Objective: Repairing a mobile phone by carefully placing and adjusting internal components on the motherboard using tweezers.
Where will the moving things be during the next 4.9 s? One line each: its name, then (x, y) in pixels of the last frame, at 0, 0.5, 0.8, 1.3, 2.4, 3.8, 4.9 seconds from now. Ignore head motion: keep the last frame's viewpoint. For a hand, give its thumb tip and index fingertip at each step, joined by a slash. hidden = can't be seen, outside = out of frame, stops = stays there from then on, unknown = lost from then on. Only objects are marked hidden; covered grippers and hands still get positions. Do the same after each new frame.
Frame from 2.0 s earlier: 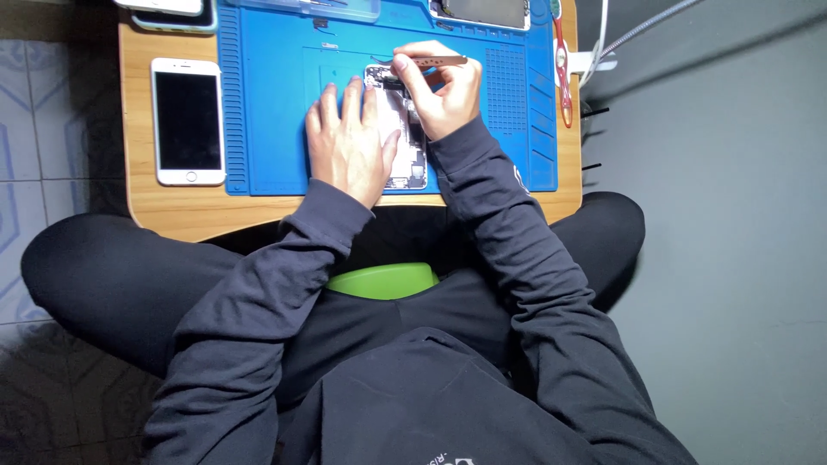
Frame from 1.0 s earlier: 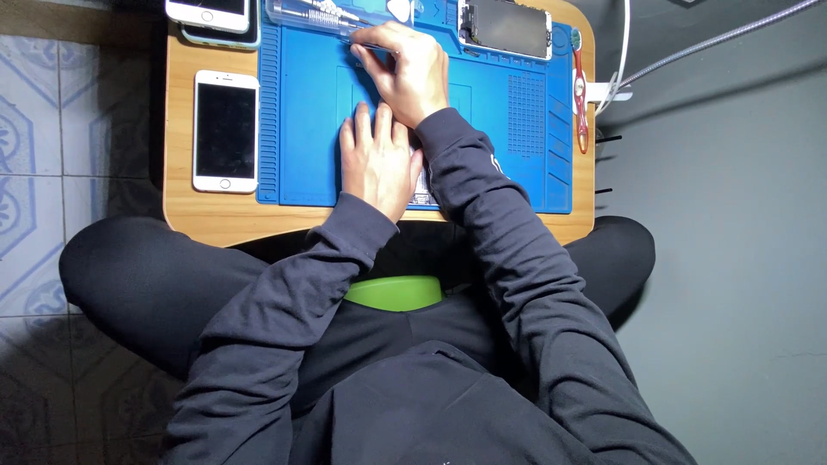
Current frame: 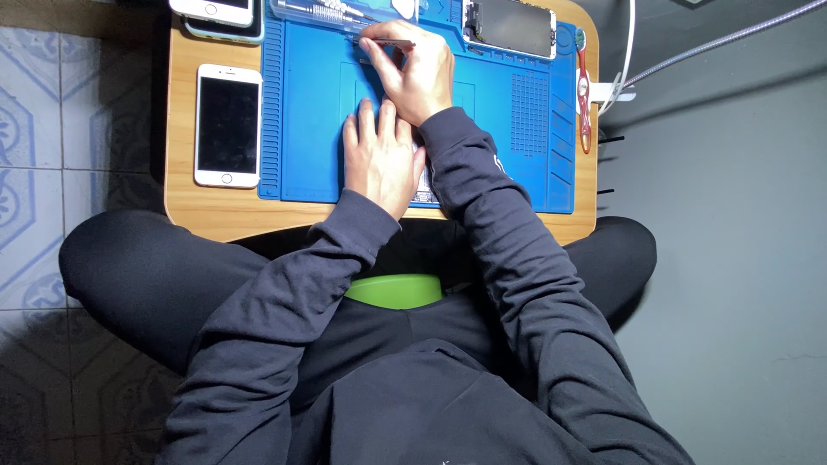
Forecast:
metal tweezers: (385, 43) (383, 45) (382, 45) (382, 44) (405, 36) (367, 41) (472, 44)
right hand: (366, 42)/(363, 35) (365, 44)/(362, 38) (365, 45)/(363, 38) (365, 45)/(362, 37) (394, 45)/(394, 10) (376, 48)/(375, 40) (473, 67)/(477, 43)

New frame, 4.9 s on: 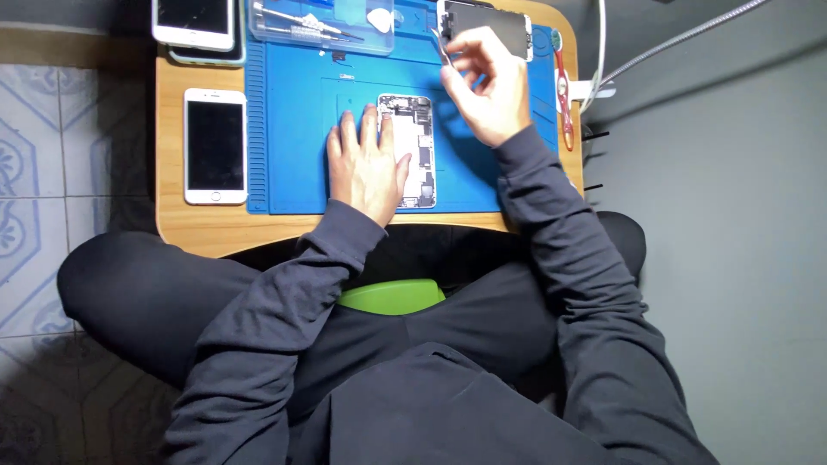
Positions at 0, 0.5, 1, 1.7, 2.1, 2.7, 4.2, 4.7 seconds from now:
metal tweezers: (443, 52) (518, 120) (524, 94) (522, 101) (523, 92) (522, 96) stops
left hand: (406, 154)/(382, 115) (408, 155)/(385, 112) (411, 156)/(384, 114) (414, 156)/(386, 106) (414, 146)/(386, 86) (417, 150)/(384, 95) (412, 162)/(385, 107) (420, 154)/(383, 102)
right hand: (446, 74)/(448, 51) (519, 106)/(523, 96) (527, 97)/(528, 76) (513, 102)/(525, 84) (508, 98)/(526, 81) (507, 98)/(523, 81) outside (338, 3)/outside

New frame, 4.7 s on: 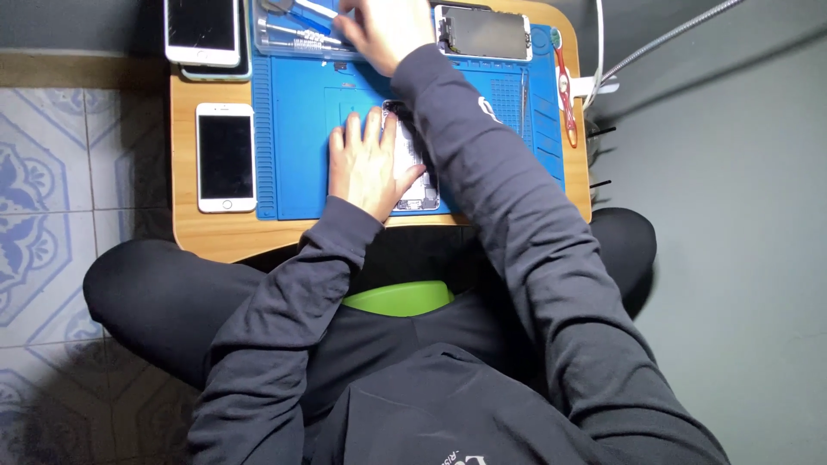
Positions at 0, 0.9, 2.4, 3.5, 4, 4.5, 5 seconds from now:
small precision screwdriver: (318, 9) (459, 73) (406, 81) (397, 92) (402, 85) (402, 87) (395, 91)
right hand: (337, 17)/(350, 12) (457, 74)/(457, 58) (396, 101)/(414, 60) (397, 96)/(403, 77) stops

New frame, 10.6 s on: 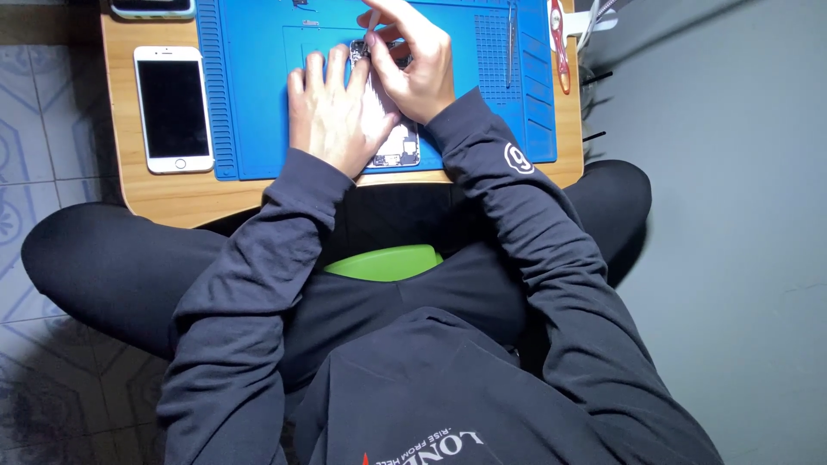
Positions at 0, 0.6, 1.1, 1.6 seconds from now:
small precision screwdriver: (371, 25) (404, 15) (389, 24) (388, 25)
left hand: (396, 101)/(358, 59) (372, 89)/(359, 64) stops
right hand: (368, 38)/outside (393, 28)/outside (379, 34)/outside (377, 36)/outside

